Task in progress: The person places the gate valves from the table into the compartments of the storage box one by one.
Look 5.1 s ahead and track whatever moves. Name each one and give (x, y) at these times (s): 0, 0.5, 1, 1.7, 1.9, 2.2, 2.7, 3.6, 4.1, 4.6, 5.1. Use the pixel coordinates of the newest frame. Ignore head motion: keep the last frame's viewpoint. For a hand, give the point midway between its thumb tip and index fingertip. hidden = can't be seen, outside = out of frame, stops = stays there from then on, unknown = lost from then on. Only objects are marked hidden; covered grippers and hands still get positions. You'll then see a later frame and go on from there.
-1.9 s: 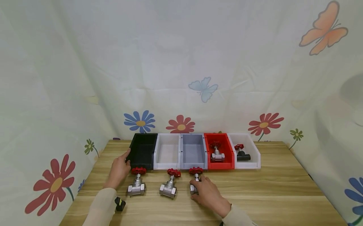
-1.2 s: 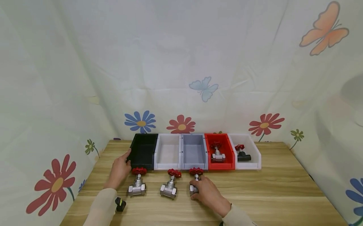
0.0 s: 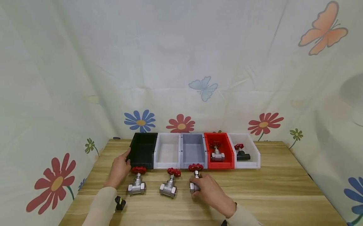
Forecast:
silver gate valve with red handwheel: (196, 178) (196, 173) (196, 166) (196, 154) (195, 152) (194, 147) (193, 144) (192, 145) (192, 146) (192, 149) (192, 150)
right hand: (188, 187) (188, 182) (188, 175) (186, 163) (186, 160) (185, 156) (184, 151) stops

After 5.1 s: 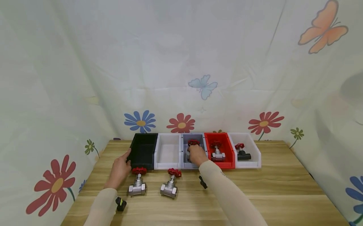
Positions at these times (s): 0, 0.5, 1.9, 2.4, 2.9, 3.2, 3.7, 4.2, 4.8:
right hand: (186, 153) (185, 153) (191, 144) (201, 140) (212, 138) (221, 136) (235, 138) (245, 141) (249, 144)

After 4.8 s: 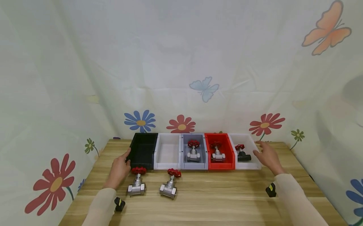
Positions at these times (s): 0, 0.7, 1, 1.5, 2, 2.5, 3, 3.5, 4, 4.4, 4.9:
left hand: (128, 153) (128, 153) (128, 153) (127, 152) (125, 150) (141, 152) (156, 163) (164, 172) (170, 181) (173, 182) (174, 185)

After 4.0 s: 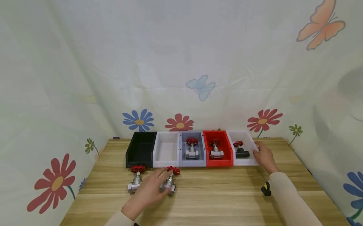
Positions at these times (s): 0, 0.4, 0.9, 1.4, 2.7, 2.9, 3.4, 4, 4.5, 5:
silver gate valve with red handwheel: (170, 181) (170, 181) (170, 181) (170, 181) (170, 181) (170, 181) (170, 181) (170, 181) (168, 178) (166, 169)
left hand: (168, 178) (171, 179) (173, 182) (169, 188) (170, 189) (171, 188) (170, 188) (170, 187) (168, 185) (167, 176)

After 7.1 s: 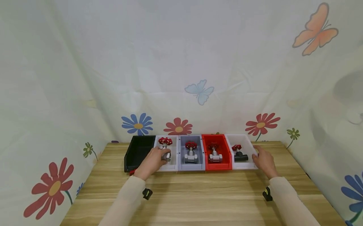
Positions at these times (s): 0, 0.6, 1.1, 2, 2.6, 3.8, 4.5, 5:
left hand: (166, 157) (167, 155) (168, 155) (169, 156) (168, 157) (171, 155) (165, 166) (160, 174)

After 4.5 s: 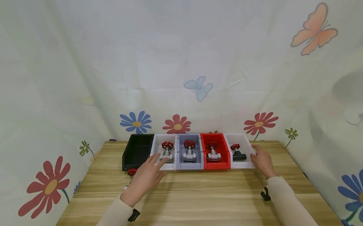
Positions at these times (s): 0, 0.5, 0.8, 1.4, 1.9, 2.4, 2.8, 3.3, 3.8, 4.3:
left hand: (164, 165) (158, 173) (154, 178) (143, 185) (138, 187) stops

